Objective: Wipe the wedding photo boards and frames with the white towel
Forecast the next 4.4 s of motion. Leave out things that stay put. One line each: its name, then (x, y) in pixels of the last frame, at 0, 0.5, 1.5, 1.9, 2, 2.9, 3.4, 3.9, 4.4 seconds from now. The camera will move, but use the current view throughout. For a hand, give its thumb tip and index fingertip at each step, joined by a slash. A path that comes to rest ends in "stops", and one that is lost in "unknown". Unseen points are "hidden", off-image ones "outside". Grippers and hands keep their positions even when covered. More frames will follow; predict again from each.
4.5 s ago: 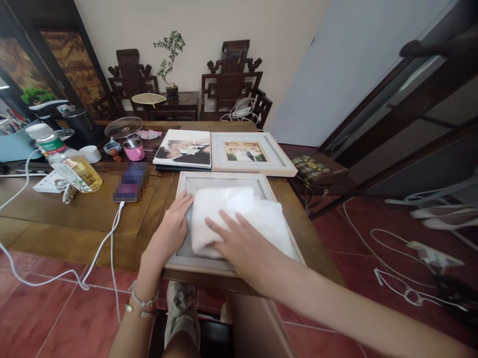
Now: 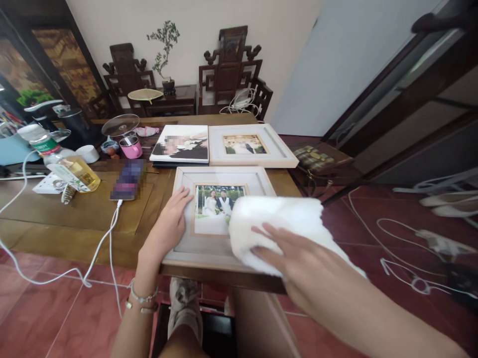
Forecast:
white towel: (284, 229) (269, 183) (257, 185) (270, 257) (264, 243) (263, 264) (240, 173) (256, 253) (238, 172)
right hand: (293, 266)/(251, 250) (264, 209)/(240, 200) (257, 209)/(229, 199) (278, 301)/(230, 286) (270, 280)/(225, 266) (288, 308)/(223, 303) (242, 198)/(214, 190) (267, 296)/(214, 288) (237, 195)/(211, 187)

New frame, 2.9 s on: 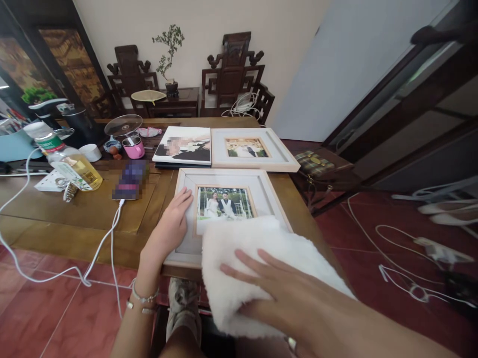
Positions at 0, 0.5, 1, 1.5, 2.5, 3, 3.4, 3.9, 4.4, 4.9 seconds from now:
white towel: (265, 266) (243, 176) (259, 255) (241, 175) (232, 181) (235, 222) (234, 207) (223, 195) (283, 234) (245, 157)
left hand: (180, 214)/(196, 197) (180, 214)/(197, 196) (180, 213)/(196, 197) (180, 214)/(195, 197) (180, 212)/(197, 195) (182, 208)/(192, 193) (185, 205)/(192, 191) (186, 202)/(188, 183) (186, 206)/(192, 191) (187, 209)/(193, 196)
right hand: (290, 311)/(226, 305) (244, 201)/(216, 192) (269, 298)/(217, 289) (239, 197)/(213, 188) (228, 205)/(201, 197) (232, 264)/(199, 247) (235, 235)/(202, 225) (207, 224)/(193, 219) (271, 265)/(246, 268) (265, 194)/(238, 189)

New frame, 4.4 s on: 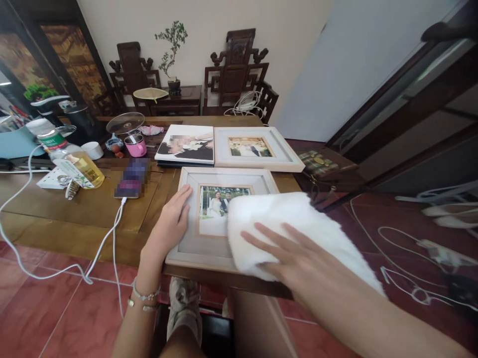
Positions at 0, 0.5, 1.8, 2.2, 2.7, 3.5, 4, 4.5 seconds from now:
white towel: (288, 235) (250, 155) (271, 179) (293, 245) (270, 170) (284, 229) (273, 187) (290, 249)
right hand: (275, 266)/(250, 269) (270, 193)/(242, 188) (281, 201)/(251, 194) (329, 285)/(271, 269) (267, 193)/(248, 179) (303, 266)/(256, 247) (275, 210)/(246, 200) (317, 291)/(262, 274)

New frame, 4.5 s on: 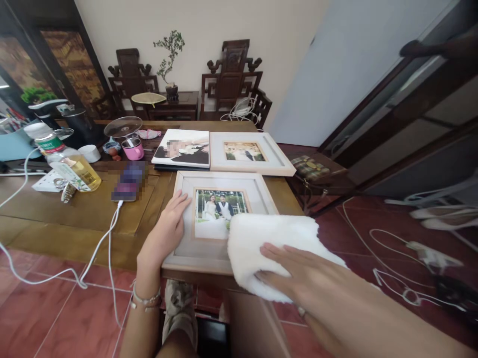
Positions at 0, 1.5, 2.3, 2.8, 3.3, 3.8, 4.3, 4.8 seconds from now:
white towel: (279, 251) (258, 182) (258, 216) (256, 208) (244, 224) (248, 236) (235, 215) (240, 211)
right hand: (303, 291)/(253, 275) (255, 206)/(234, 192) (258, 246)/(224, 231) (253, 236)/(222, 224) (246, 260)/(208, 246) (241, 278)/(207, 262) (246, 247)/(207, 237) (240, 244)/(212, 237)

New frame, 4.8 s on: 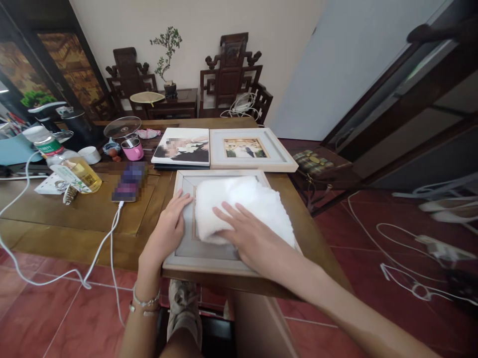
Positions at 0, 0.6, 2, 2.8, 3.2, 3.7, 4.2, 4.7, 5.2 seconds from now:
white towel: (242, 209) (242, 202) (257, 195) (251, 181) (243, 227) (239, 190) (237, 227) (262, 190) (256, 236)
right hand: (242, 243)/(213, 236) (241, 228)/(213, 220) (259, 220)/(235, 217) (250, 204)/(225, 196) (241, 260)/(210, 250) (237, 216)/(210, 207) (260, 258)/(225, 262) (260, 216)/(239, 213) (269, 269)/(231, 267)

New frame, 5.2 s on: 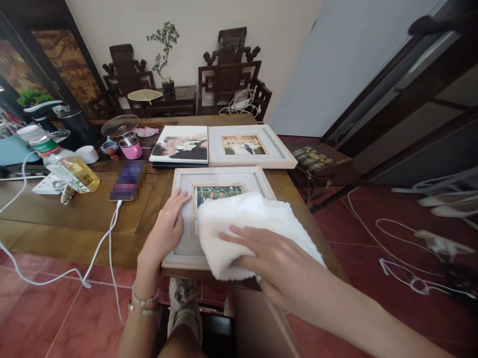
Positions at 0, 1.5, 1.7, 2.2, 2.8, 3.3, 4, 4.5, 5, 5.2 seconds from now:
white towel: (254, 233) (244, 194) (244, 235) (250, 190) (267, 223) (222, 202) (238, 234) (280, 224) (245, 166) (240, 180)
left hand: (180, 211)/(194, 198) (180, 211)/(194, 199) (180, 212)/(194, 199) (180, 211)/(193, 198) (180, 211)/(193, 201) (180, 214)/(186, 191) stops
right hand: (267, 266)/(229, 264) (239, 225)/(213, 215) (246, 278)/(209, 267) (253, 218)/(222, 208) (289, 258)/(243, 252) (222, 230)/(192, 219) (232, 278)/(207, 265) (304, 258)/(263, 251) (257, 189)/(229, 184) (241, 206)/(213, 201)

